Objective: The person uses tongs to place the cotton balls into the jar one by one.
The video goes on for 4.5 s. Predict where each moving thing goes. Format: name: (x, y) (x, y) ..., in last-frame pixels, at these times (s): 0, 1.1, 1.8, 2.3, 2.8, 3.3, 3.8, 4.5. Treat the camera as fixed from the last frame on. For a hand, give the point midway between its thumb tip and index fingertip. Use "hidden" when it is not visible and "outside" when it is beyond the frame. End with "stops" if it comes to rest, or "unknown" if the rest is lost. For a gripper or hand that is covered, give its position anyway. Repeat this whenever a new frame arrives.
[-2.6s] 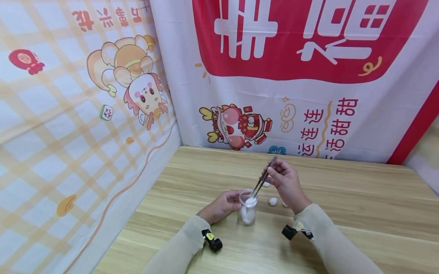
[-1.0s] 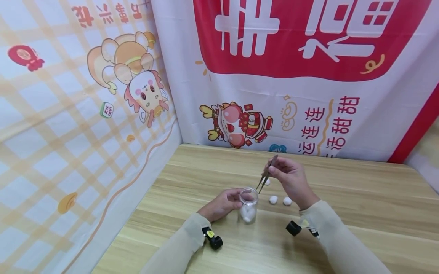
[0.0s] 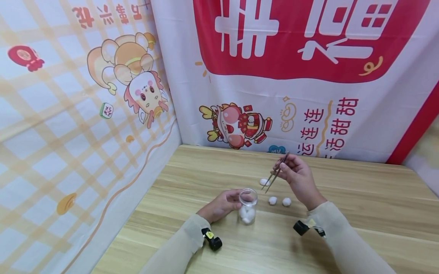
metal tweezers: (276, 173) (284, 176) (287, 179) (284, 181) (283, 183) (285, 183) (286, 181) (288, 177)
right hand: (277, 161) (284, 165) (288, 167) (283, 172) (281, 174) (283, 174) (285, 171) (287, 168)

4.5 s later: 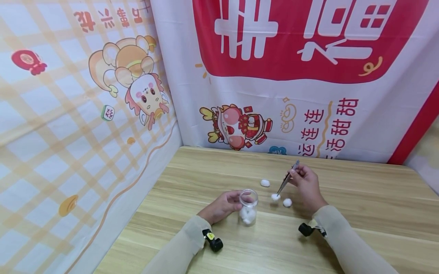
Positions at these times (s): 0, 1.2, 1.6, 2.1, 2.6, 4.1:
metal tweezers: (288, 177) (288, 168) (285, 167) (282, 164) (275, 166) (266, 173)
white cotton ball: (276, 197) (274, 187) (271, 185) (266, 184) (261, 186) (254, 193)
right hand: (287, 168) (290, 158) (288, 156) (284, 154) (278, 155) (266, 161)

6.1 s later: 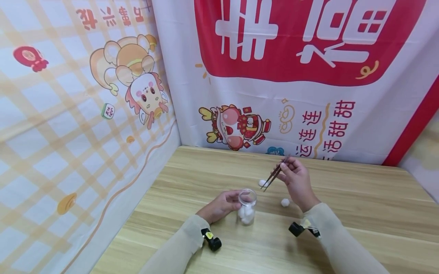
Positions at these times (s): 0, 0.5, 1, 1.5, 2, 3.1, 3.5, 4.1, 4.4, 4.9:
metal tweezers: (275, 174) (283, 175) (287, 177) (293, 180) (296, 182) (295, 186) (296, 186) (297, 185) (299, 182) (300, 179)
right hand: (278, 161) (285, 163) (289, 165) (294, 169) (296, 171) (295, 177) (294, 178) (296, 176) (298, 173) (300, 170)

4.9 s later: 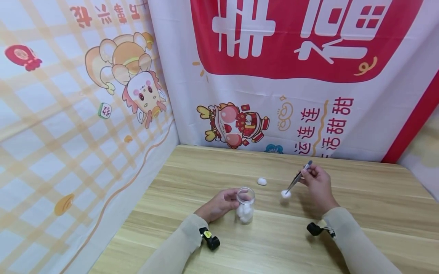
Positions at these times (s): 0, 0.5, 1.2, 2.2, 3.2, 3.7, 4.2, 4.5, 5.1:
metal tweezers: (298, 177) (298, 177) (297, 176) (294, 177) (281, 165) (274, 163) (268, 165) (264, 167) (258, 173)
white cotton ball: (285, 194) (285, 194) (284, 194) (281, 194) (267, 181) (259, 180) (253, 183) (250, 186) (245, 193)
right hand: (298, 168) (298, 168) (297, 168) (294, 167) (283, 154) (277, 153) (270, 153) (266, 156) (258, 162)

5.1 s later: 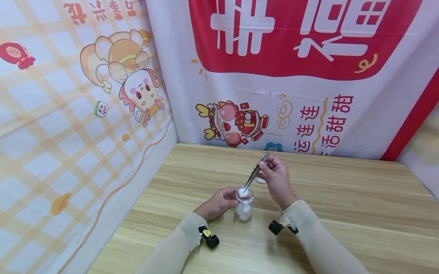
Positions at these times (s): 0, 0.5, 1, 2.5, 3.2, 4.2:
metal tweezers: (257, 172) (258, 174) (258, 173) (270, 166) (271, 167) (275, 165)
white cotton ball: (244, 193) (246, 205) hidden hidden hidden hidden
right hand: (257, 161) (259, 163) (260, 160) (273, 157) (274, 158) (276, 158)

